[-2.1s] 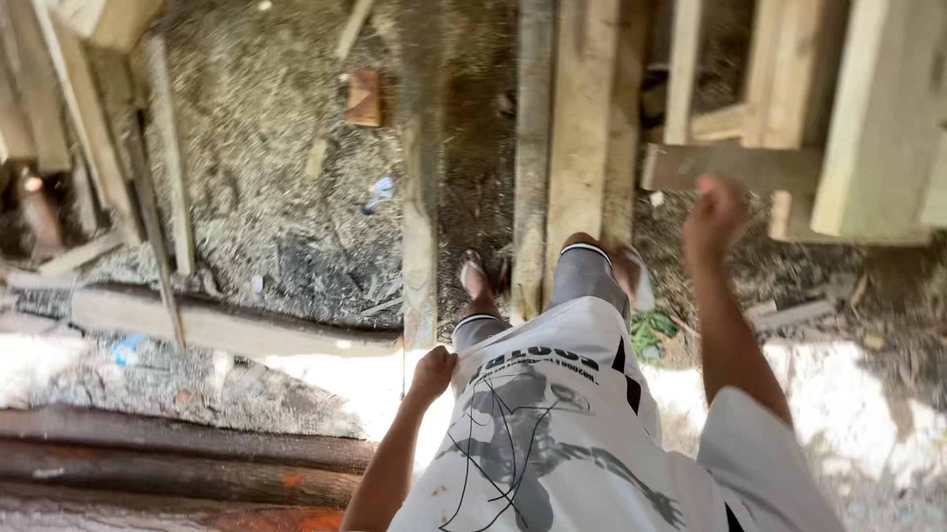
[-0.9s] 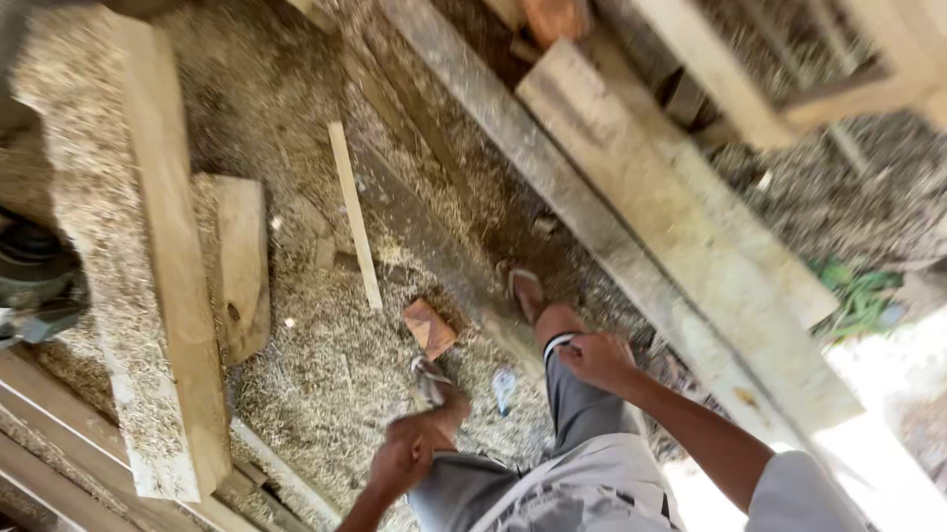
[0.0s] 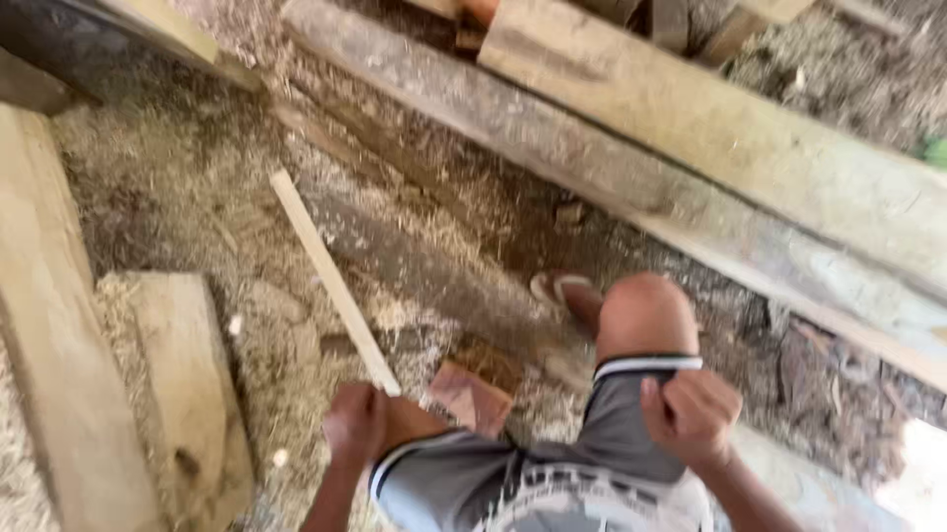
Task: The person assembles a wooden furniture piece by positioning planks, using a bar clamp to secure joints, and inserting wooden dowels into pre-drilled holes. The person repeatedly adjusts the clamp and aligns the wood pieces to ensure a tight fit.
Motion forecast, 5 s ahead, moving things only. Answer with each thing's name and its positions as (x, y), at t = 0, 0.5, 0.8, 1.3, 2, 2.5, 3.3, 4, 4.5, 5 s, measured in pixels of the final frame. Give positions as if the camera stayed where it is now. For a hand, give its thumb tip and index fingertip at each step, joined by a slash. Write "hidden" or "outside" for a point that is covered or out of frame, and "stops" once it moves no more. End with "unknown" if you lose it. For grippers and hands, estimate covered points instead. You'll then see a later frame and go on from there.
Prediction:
left hand: (377, 390)/(371, 401) (323, 396)/(329, 426) (316, 388)/(312, 408) (309, 386)/(308, 409) (309, 385)/(304, 411) (309, 396)/(310, 423) (343, 392)/(341, 413) (321, 394)/(319, 420) (309, 390)/(312, 420) (312, 394)/(316, 420)
right hand: (650, 373)/(674, 412) (667, 386)/(688, 424) (660, 386)/(685, 426) (662, 399)/(684, 441) (670, 397)/(691, 439) (684, 409)/(706, 447) (722, 440)/(742, 469) (691, 385)/(713, 421) (668, 380)/(688, 420) (668, 388)/(690, 427)

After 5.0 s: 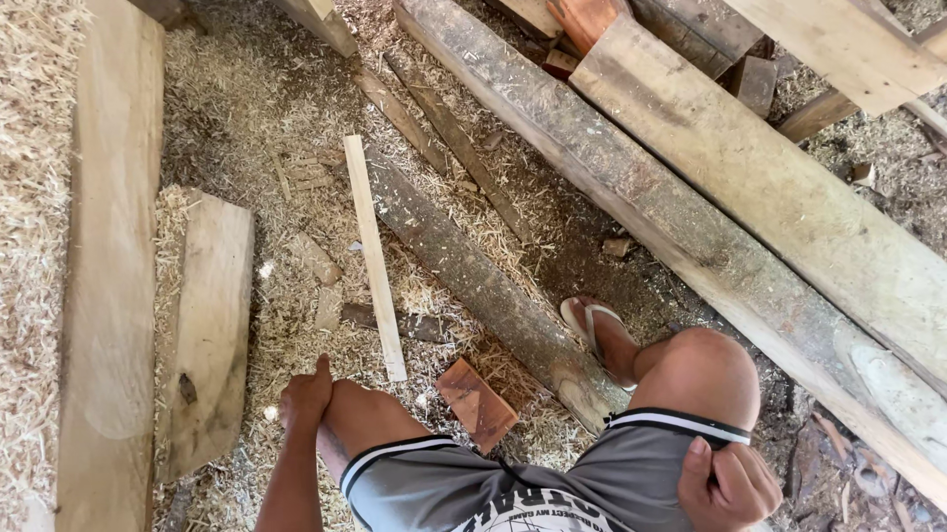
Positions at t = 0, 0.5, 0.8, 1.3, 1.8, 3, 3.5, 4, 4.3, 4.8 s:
left hand: (323, 359)/(318, 387) (322, 354)/(311, 387) (333, 348)/(310, 377) (329, 335)/(314, 359) (338, 323)/(323, 350) (428, 449)/(419, 459) outside (377, 215)/(365, 243) outside/(324, 8) outside
right hand: (701, 433)/(715, 478) (692, 451)/(704, 495) (693, 451)/(702, 492) (694, 436)/(705, 479) (702, 423)/(717, 471) (659, 360)/(667, 351) (516, 375)/(522, 371) outside outside outside

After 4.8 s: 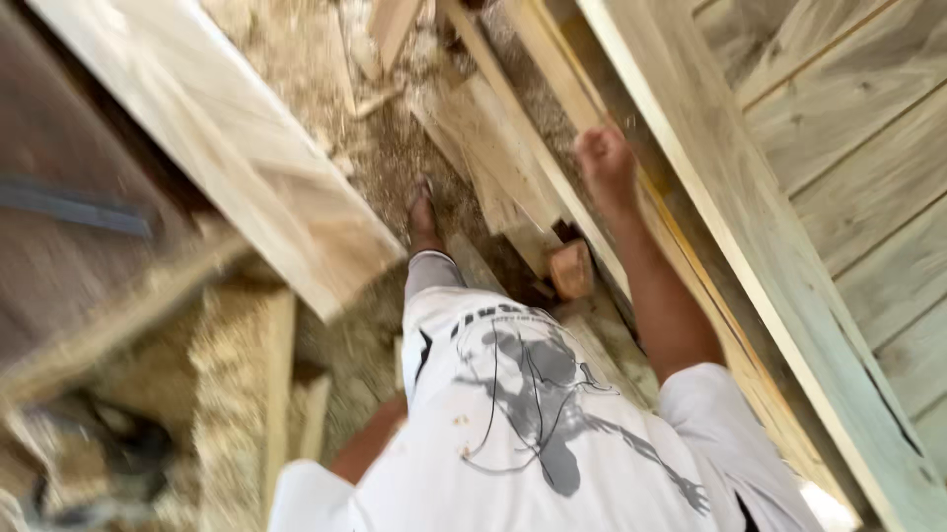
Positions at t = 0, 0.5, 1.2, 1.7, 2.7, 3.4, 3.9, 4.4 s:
left hand: (436, 383)/(434, 387) (341, 264)/(348, 271) outside outside outside outside outside outside
right hand: (586, 134)/(586, 150) (639, 5)/(638, 13) (656, 40)/(655, 54) outside outside outside unknown

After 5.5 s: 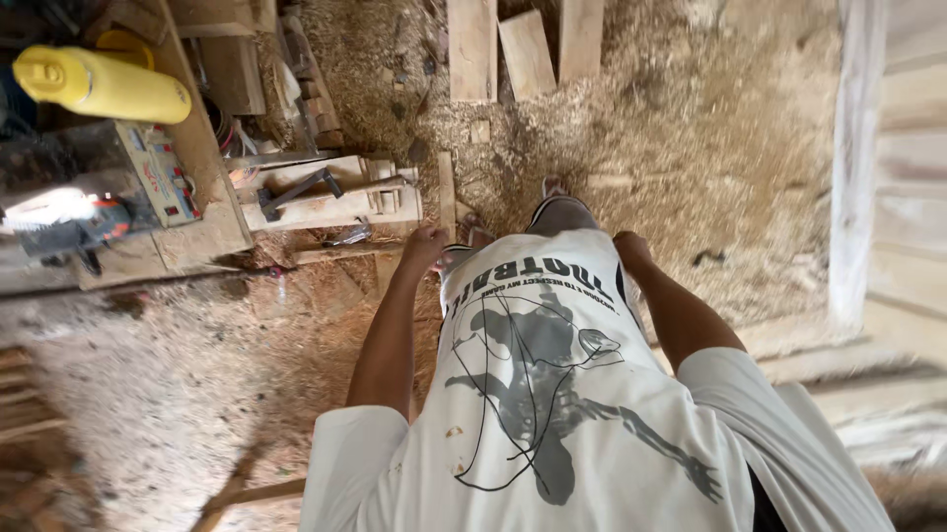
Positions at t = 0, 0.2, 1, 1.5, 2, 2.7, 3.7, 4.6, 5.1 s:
left hand: (443, 233)/(445, 237) (470, 234)/(471, 237) (438, 297)/(439, 296) (452, 224)/(451, 229) (488, 265)/(486, 265) (459, 247)/(464, 258) (443, 296)/(448, 291) (413, 332)/(413, 334) (189, 326)/(201, 329)
right hand: (602, 239)/(606, 240) (593, 185)/(595, 194) (526, 210)/(533, 212) (553, 212)/(557, 216) (578, 166)/(584, 178) (553, 169)/(557, 169) (496, 185)/(501, 188) (491, 175)/(497, 179) (338, 298)/(343, 298)

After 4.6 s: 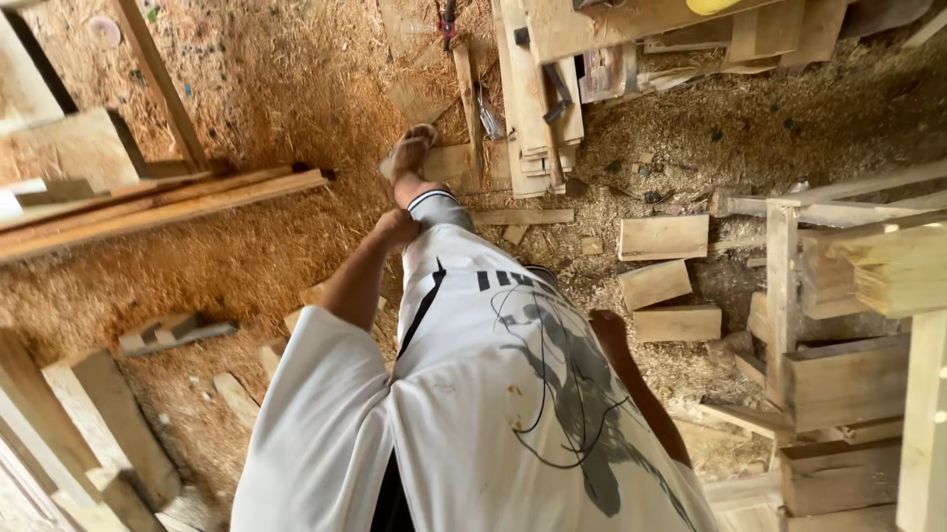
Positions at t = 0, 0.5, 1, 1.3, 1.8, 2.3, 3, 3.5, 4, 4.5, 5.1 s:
long metal pipe clamp with red jaws: (448, 15) (448, 15) (448, 15) (448, 15) outside outside outside (446, 129) (479, 213) (495, 204) (561, 225)
left hand: (418, 232)/(413, 228) outside (388, 36)/(394, 44) outside outside outside outside (487, 349)/(481, 291) outside/(542, 460) (662, 516)/(621, 448) (778, 440)/(760, 416)
right hand: (588, 307)/(582, 309) (460, 158)/(457, 160) (482, 213)/(486, 212) (453, 229)/(439, 234) (447, 225)/(436, 228) (447, 184)/(434, 191) (432, 199)/(423, 203) (460, 240)/(498, 216) (502, 328)/(517, 321) (517, 340)/(536, 330) (529, 356)/(544, 358)

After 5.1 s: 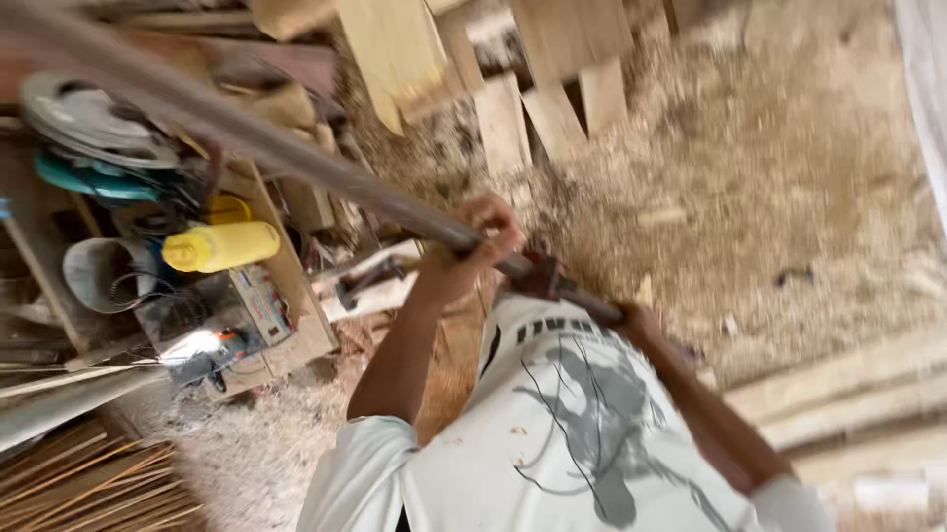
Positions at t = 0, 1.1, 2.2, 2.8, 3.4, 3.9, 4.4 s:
long metal pipe clamp with red jaws: (488, 251) outside outside outside outside outside outside
left hand: (521, 234)/(507, 242) outside outside outside outside outside outside
right hand: (593, 315)/(600, 293) (938, 44)/outside outside outside outside outside outside

